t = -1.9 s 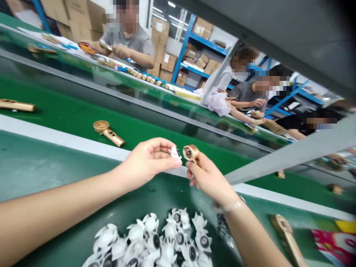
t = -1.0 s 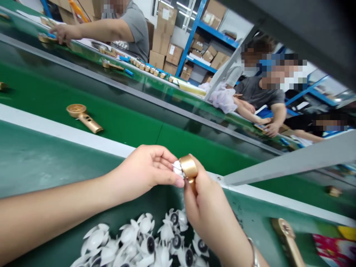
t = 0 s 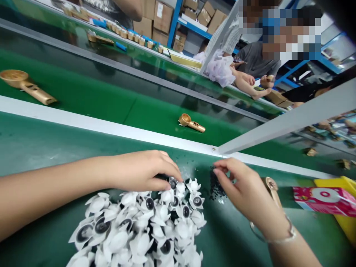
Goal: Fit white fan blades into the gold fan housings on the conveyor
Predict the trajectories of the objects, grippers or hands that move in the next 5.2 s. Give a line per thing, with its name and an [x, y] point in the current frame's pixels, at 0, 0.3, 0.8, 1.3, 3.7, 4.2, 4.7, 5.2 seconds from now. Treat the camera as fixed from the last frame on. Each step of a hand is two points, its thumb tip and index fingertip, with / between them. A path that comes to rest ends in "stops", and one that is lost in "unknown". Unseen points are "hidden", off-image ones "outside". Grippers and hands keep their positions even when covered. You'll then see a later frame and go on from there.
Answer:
white fan blade: [173, 182] [174, 183] [171, 171] [169, 167] hidden outside stops
white fan blade: hidden hidden hidden hidden [147, 181] [156, 182] [158, 175] [163, 175]
left hand: [168, 187]/[185, 187] [169, 180]/[180, 183] [162, 178]/[179, 172] [166, 174]/[173, 163] unknown
right hand: [216, 169]/[214, 166] [217, 200]/[212, 197] [210, 197]/[204, 199] [207, 190]/[207, 196] [213, 186]/[208, 186] unknown

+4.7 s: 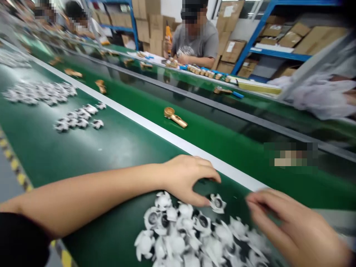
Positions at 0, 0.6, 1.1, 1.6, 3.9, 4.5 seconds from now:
gold fan housing: [286, 158] [286, 158] [286, 158] [255, 144] [216, 138] [216, 138]
white fan blade: [217, 203] [222, 207] [224, 207] [222, 201] hidden hidden
white fan blade: hidden hidden hidden hidden [197, 204] [205, 183]
left hand: [210, 204]/[220, 187] [218, 211]/[218, 202] [219, 212]/[220, 203] [219, 211]/[225, 195] [210, 202]/[194, 200] [207, 194]/[215, 184]

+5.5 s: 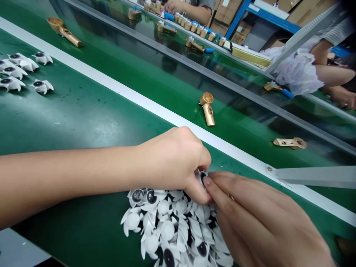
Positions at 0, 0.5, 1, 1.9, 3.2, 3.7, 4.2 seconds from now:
gold fan housing: [289, 142] [289, 142] [289, 142] [289, 142] [289, 142] [229, 104] [221, 124]
white fan blade: [202, 178] [137, 124] [140, 132] [144, 148] [216, 174] [196, 137] hidden
left hand: [200, 183]/[189, 177] [144, 129]/[140, 118] [156, 172]/[163, 167] [150, 159]/[147, 138] [242, 215]/[215, 175] [210, 146]/[199, 138] unknown

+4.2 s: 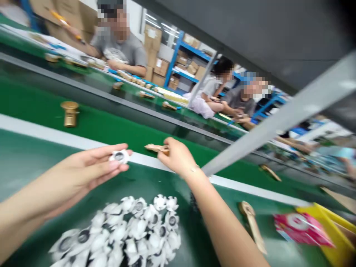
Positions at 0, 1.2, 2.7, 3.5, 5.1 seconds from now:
gold fan housing: [158, 149] [164, 175] [148, 139] stops
gold fan housing: hidden [188, 158] [188, 158] [188, 158] [148, 166]
white fan blade: hidden hidden hidden [149, 189] [145, 166]
right hand: [158, 152]/[162, 145] [144, 189]/[131, 170] [191, 215]/[188, 219] [138, 193]/[136, 199] [143, 180]/[145, 180]

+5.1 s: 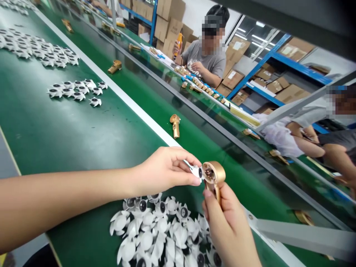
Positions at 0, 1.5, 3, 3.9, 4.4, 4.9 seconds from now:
gold fan housing: [214, 178] [244, 103] stops
gold fan housing: [303, 217] [303, 217] [303, 217] [251, 166] [257, 177] outside
white fan blade: [196, 172] [233, 94] stops
white fan blade: hidden [160, 194] [206, 235] [187, 174] [191, 166] [210, 243]
left hand: [202, 184]/[203, 169] [170, 192]/[171, 183] [202, 253]/[210, 234] [184, 180]/[189, 172] [195, 174]/[193, 168] outside/[231, 236]
right hand: [205, 190]/[202, 190] [233, 187]/[237, 179] [219, 243]/[216, 250] [239, 178]/[244, 172] [236, 187]/[237, 186] outside/[228, 266]

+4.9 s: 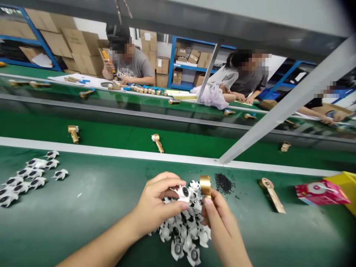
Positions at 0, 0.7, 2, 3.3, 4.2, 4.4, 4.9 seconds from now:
gold fan housing: [206, 188] [193, 183] [159, 141] stops
white fan blade: [183, 194] [185, 184] hidden hidden hidden hidden hidden
white fan blade: hidden hidden [173, 184] [184, 182] [181, 182] [182, 184] [129, 184]
left hand: [189, 206]/[188, 185] [191, 193]/[184, 176] [178, 185]/[177, 181] [187, 191]/[184, 177] [184, 188]/[181, 178] [186, 193]/[180, 181] [130, 190]/[129, 181]
right hand: [207, 199]/[203, 194] [199, 199]/[196, 179] [215, 163]/[215, 159] [190, 182]/[188, 182] [193, 197]/[182, 183] [201, 191]/[192, 182] [228, 194]/[226, 193]

